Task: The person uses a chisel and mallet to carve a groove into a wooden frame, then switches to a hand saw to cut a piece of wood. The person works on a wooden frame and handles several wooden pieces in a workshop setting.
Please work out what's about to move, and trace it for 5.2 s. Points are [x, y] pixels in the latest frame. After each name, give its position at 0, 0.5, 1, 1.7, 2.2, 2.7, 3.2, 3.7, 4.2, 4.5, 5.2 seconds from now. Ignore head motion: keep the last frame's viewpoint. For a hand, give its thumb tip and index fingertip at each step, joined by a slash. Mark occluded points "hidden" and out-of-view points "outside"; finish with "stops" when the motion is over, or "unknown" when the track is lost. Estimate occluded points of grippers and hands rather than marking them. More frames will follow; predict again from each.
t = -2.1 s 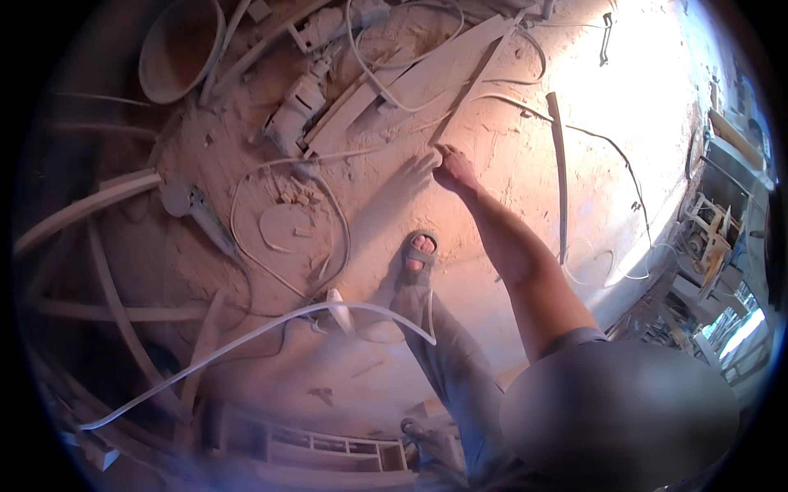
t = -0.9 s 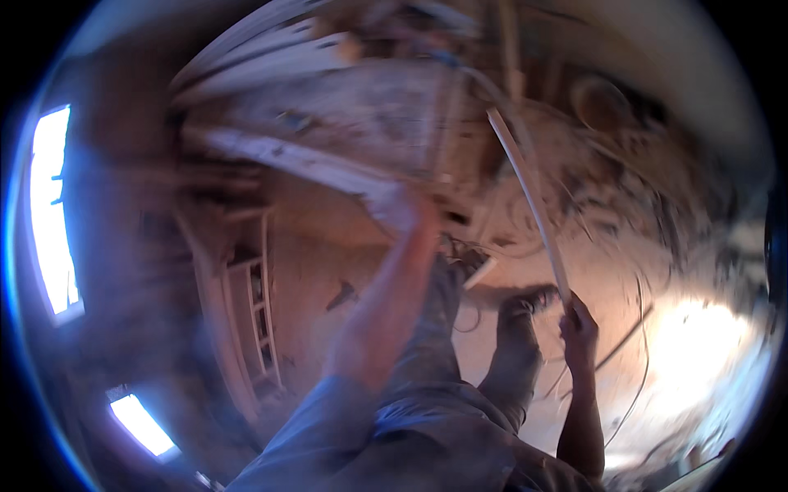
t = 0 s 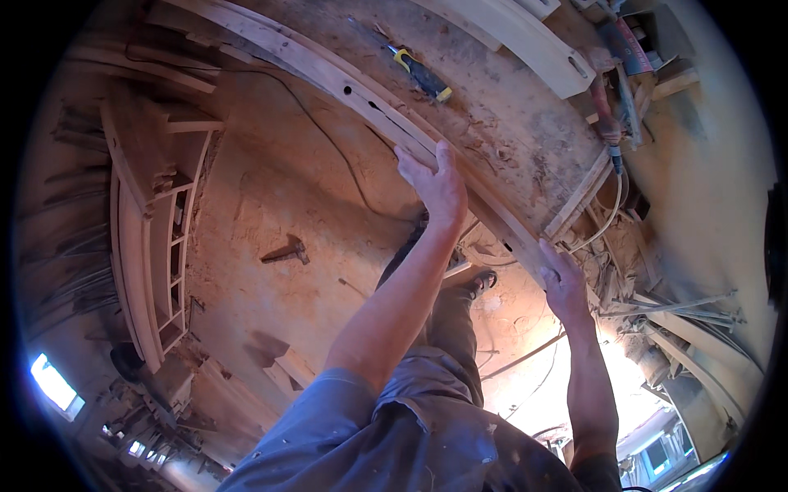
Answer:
thin wooden strip: [478, 182] [481, 182] [482, 187] [472, 173] [463, 160] [458, 151] [465, 163] [471, 167] stops
long wooden beam with groove and mortise holes: [400, 129] [410, 131] [418, 131] [411, 133] [405, 139] [399, 130] [393, 120] [408, 119] [423, 128] [425, 130] [420, 125]
left hand: [442, 144]/[397, 149] [438, 146]/[405, 139] [409, 134]/[406, 137] [414, 132]/[413, 136] [388, 138]/[399, 140] [392, 163]/[385, 153] [421, 172]/[421, 147] [425, 165]/[430, 144] [438, 171]/[441, 162] [442, 173]/[440, 163] [450, 174]/[437, 163]
right hand: [547, 272]/[543, 243] [542, 274]/[537, 246] [540, 274]/[536, 249] [516, 252]/[517, 221] [518, 212]/[510, 180] [501, 223]/[497, 190] [503, 230]/[496, 196] [496, 222]/[490, 189] [479, 224]/[484, 197] [478, 224]/[484, 199] [483, 218]/[486, 194]

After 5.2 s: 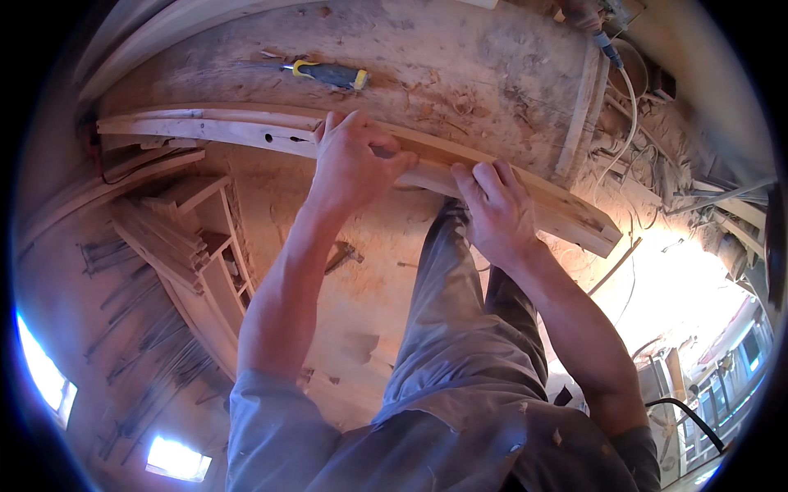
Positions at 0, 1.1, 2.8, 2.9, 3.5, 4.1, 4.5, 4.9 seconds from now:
thin wooden strip: [431, 145] [632, 370] [565, 257] [553, 239] [552, 175] [595, 202] [611, 212] [621, 220]
long wooden beam with groove and mortise holes: [339, 141] [521, 379] [363, 139] [351, 135] [396, 25] [456, 56] stops
left hand: [412, 161]/[393, 155] [590, 369]/[590, 365] [435, 291]/[424, 290] [423, 283]/[413, 282] [430, 184]/[416, 183] [537, 205]/[533, 200] [545, 208]/[546, 199] [542, 219]/[548, 202]
right hand: [469, 193]/[459, 166] [639, 365]/[653, 363] [602, 200]/[591, 191] [608, 195]/[594, 186] [641, 112]/[626, 113] [629, 60]/[627, 66] outside outside

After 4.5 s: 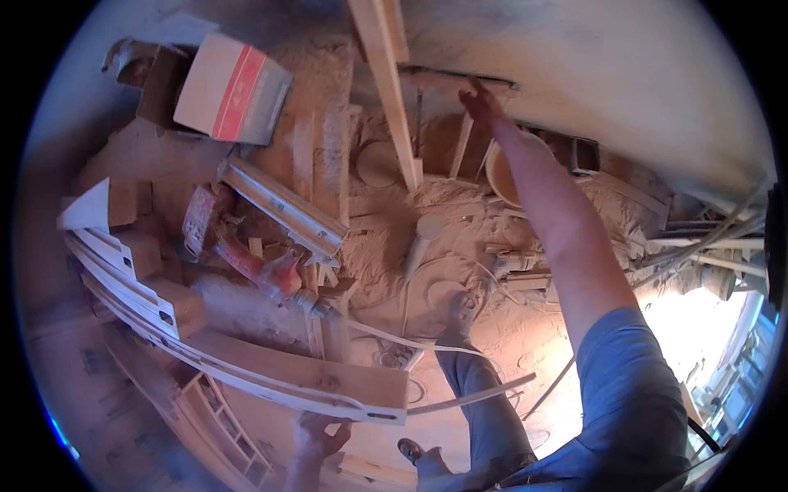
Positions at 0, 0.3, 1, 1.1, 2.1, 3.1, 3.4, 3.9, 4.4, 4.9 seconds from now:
thin wooden strip: [443, 405] [455, 416] [435, 397] [453, 398] [436, 390] [381, 424] [377, 419] [383, 415] [388, 417] [373, 403]
wooden frame saw: [463, 138] [455, 143] [499, 197] [567, 274] [368, 480] [389, 470] [371, 455] outside outside outside
left hand: [347, 422]/[344, 416] [346, 430]/[348, 418] [350, 416]/[348, 413] [360, 416]/[357, 412] [352, 395]/[344, 390] [349, 409]/[343, 405] [347, 407]/[342, 402] [354, 404]/[351, 397] [336, 392]/[344, 396] [316, 374]/[326, 381]
right hand: [457, 92]/[467, 77] [454, 85]/[464, 75] [558, 217]/[553, 214] [617, 311]/[614, 302] outside outside outside outside outside outside

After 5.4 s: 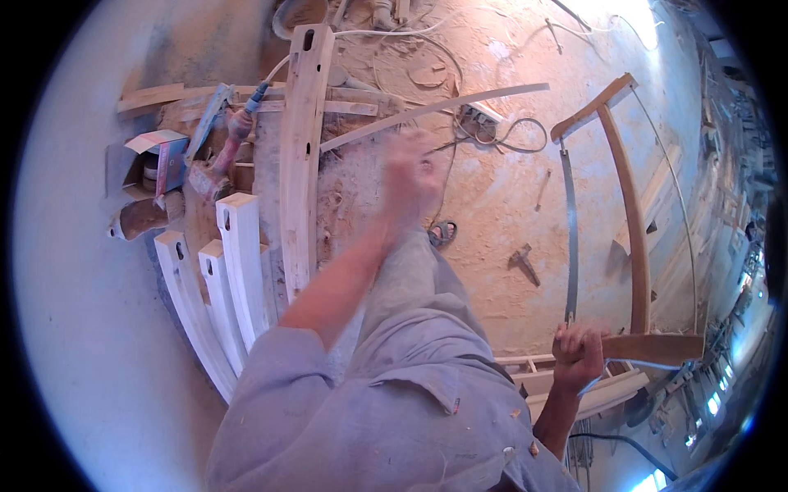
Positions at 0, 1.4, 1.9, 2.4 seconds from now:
thin wooden strip: [431, 107] [431, 107] [445, 101] [466, 110]
wooden frame saw: [630, 212] [518, 269] [575, 298] [686, 227]
left hand: [441, 161]/[439, 145] [504, 260]/[502, 255] [388, 130]/[384, 114] [403, 118]/[398, 115]
right hand: [595, 333]/[586, 347] [588, 319]/[578, 311] [574, 322]/[576, 327] [616, 336]/[609, 343]

